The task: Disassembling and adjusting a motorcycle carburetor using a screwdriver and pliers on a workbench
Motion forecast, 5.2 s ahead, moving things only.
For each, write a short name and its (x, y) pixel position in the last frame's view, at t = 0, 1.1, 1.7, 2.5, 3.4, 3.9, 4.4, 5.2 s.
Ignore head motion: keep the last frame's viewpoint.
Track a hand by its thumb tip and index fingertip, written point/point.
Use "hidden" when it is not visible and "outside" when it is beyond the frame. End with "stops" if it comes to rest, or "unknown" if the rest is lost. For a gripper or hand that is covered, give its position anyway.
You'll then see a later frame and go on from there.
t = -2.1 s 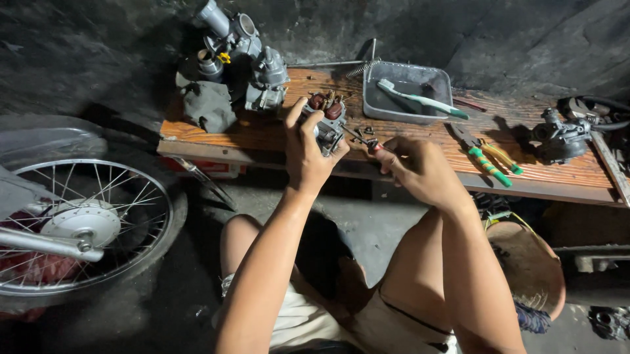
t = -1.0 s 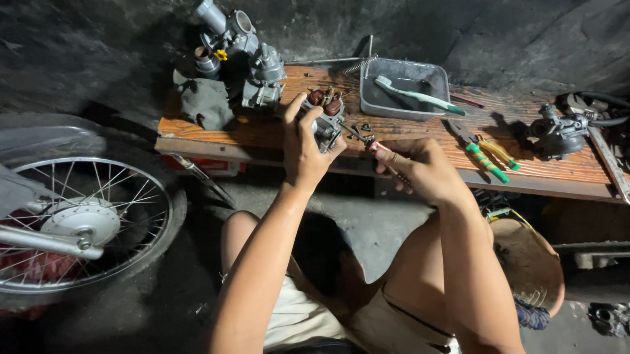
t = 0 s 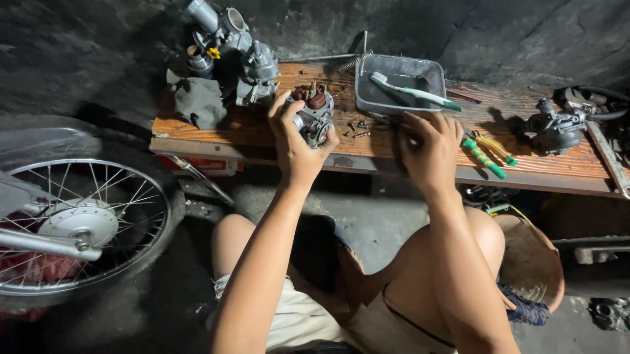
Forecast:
carburetor body with brown floats: (313, 113) (306, 114) (297, 120) (296, 116) (325, 120) (319, 119) stops
left hand: (330, 124)/(302, 104) (322, 129)/(288, 97) (302, 147)/(277, 94) (319, 127)/(278, 85) (309, 95)/(303, 103) (295, 95)/(299, 100) (298, 93)/(294, 101) (302, 104)/(272, 89)
right hand: (400, 135)/(405, 116) (365, 133)/(362, 123) (331, 135)/(328, 127) (358, 127)/(355, 118) (360, 128)/(357, 115) (337, 141)/(348, 111) (335, 138)/(348, 103) (330, 141)/(343, 101)

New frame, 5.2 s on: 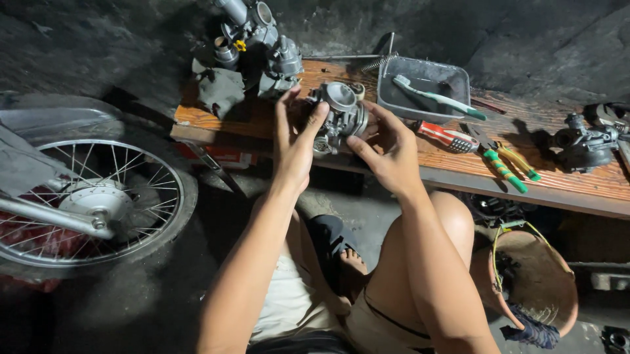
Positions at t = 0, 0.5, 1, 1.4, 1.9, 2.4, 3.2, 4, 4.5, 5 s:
carburetor body with brown floats: (338, 116) (343, 114) (335, 111) (333, 108) (334, 116) (341, 126) (340, 129) (333, 118) stops
grey metal float bowl cover: (285, 57) (285, 57) (285, 57) (285, 57) (288, 57) (340, 92) (339, 91) (330, 71) (364, 56) (336, 92)
left hand: (326, 102)/(297, 85) (338, 116)/(311, 80) (354, 121)/(322, 74) (354, 112)/(325, 71) (299, 69)/(282, 37) (354, 111)/(344, 78) (347, 108)/(340, 70) (307, 81)/(328, 44) (338, 69)/(344, 44) (344, 112)/(333, 69)
right hand: (351, 141)/(366, 102) (354, 138)/(369, 99) (346, 150)/(360, 128) (348, 149)/(361, 100) (361, 147)/(367, 94) (353, 137)/(366, 95) (356, 132)/(362, 97) (368, 103)/(368, 88) (371, 80)/(390, 84) (367, 111)/(366, 91)

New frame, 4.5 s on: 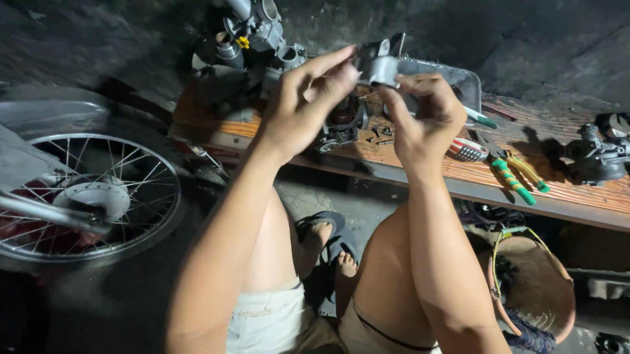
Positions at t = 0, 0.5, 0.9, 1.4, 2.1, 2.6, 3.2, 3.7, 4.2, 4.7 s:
carburetor body with brown floats: (342, 123) (342, 123) (339, 126) (340, 119) (341, 112) (342, 111) (336, 111) (330, 111) (338, 111) (343, 111)
grey metal float bowl cover: (377, 63) (344, 98) (341, 105) (341, 104) (344, 103) (345, 101) (343, 102) (341, 103) (345, 102) (346, 102)
left hand: (349, 77)/(355, 48) (351, 119)/(341, 73) (346, 127)/(341, 79) (342, 125)/(339, 80) (347, 129)/(340, 82) stops
right hand: (382, 88)/(402, 92) (375, 118)/(375, 98) (357, 132)/(358, 105) (421, 108)/(418, 110) (397, 151)/(397, 145) (398, 137)/(401, 133) (369, 115)/(373, 113) (366, 113)/(365, 111) (411, 112)/(405, 105) (398, 135)/(397, 126)

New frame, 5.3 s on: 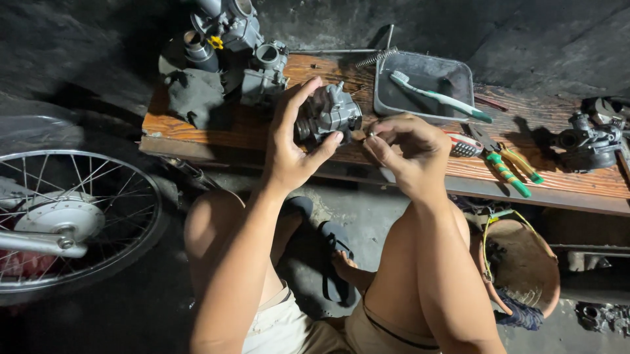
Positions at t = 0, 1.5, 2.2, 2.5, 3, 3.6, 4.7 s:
small metal screw: hidden hidden hidden hidden hidden (375, 125) (318, 125)
left hand: (342, 135)/(320, 82) (333, 135)/(321, 97) (330, 134)/(320, 99) (318, 131)/(310, 106) (316, 130)/(311, 111) (329, 145)/(331, 125) (317, 128)/(318, 124)
right hand: (368, 138)/(377, 127) (387, 139)/(385, 132) (378, 136)/(376, 128) (388, 168)/(399, 169) (364, 141)/(368, 132) (381, 129)/(382, 129) (388, 107)/(386, 110)

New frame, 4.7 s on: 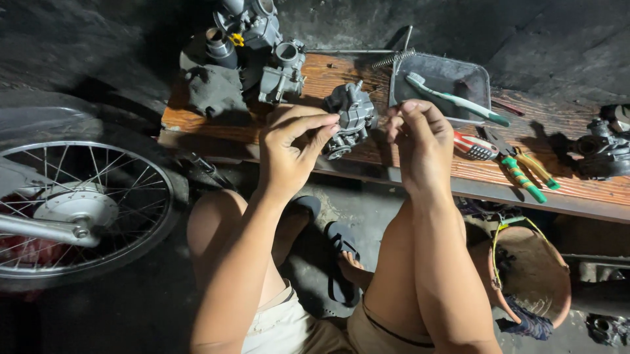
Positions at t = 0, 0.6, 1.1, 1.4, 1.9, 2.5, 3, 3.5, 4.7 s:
small metal screw: (337, 122) (325, 115) hidden hidden hidden hidden hidden hidden hidden
left hand: (335, 125)/(337, 120) (324, 117)/(322, 112) (334, 124)/(331, 120) (327, 118)/(328, 114) (325, 121)/(324, 113) (334, 122)/(341, 118) (340, 134)/(342, 116) (362, 141)/(331, 102) (355, 140)/(339, 100)
right hand: (405, 107)/(403, 110) (394, 104)/(393, 110) (394, 107)/(391, 111) (402, 109)/(398, 112) (398, 107)/(395, 111) (399, 110)/(396, 113) (398, 111)/(394, 113) (391, 117)/(398, 118) (391, 115)/(394, 112)

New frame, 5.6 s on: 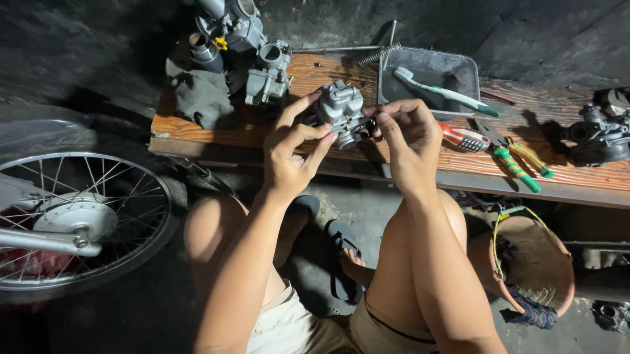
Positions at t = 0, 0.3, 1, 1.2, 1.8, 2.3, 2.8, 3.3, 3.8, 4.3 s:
left hand: (336, 133)/(330, 131) (335, 134)/(328, 127) (350, 142)/(308, 102) (339, 142)/(303, 103) (333, 142)/(318, 109) (349, 133)/(332, 97) (338, 132)/(330, 96) (338, 131)/(331, 103) stops
right hand: (380, 113)/(383, 110) (383, 112)/(386, 109) (364, 122)/(366, 109) (353, 140)/(367, 99) (351, 132)/(360, 101) (348, 154)/(362, 133) (351, 158)/(357, 142) (390, 115)/(393, 99) (357, 130)/(366, 123) (353, 126)/(358, 124)

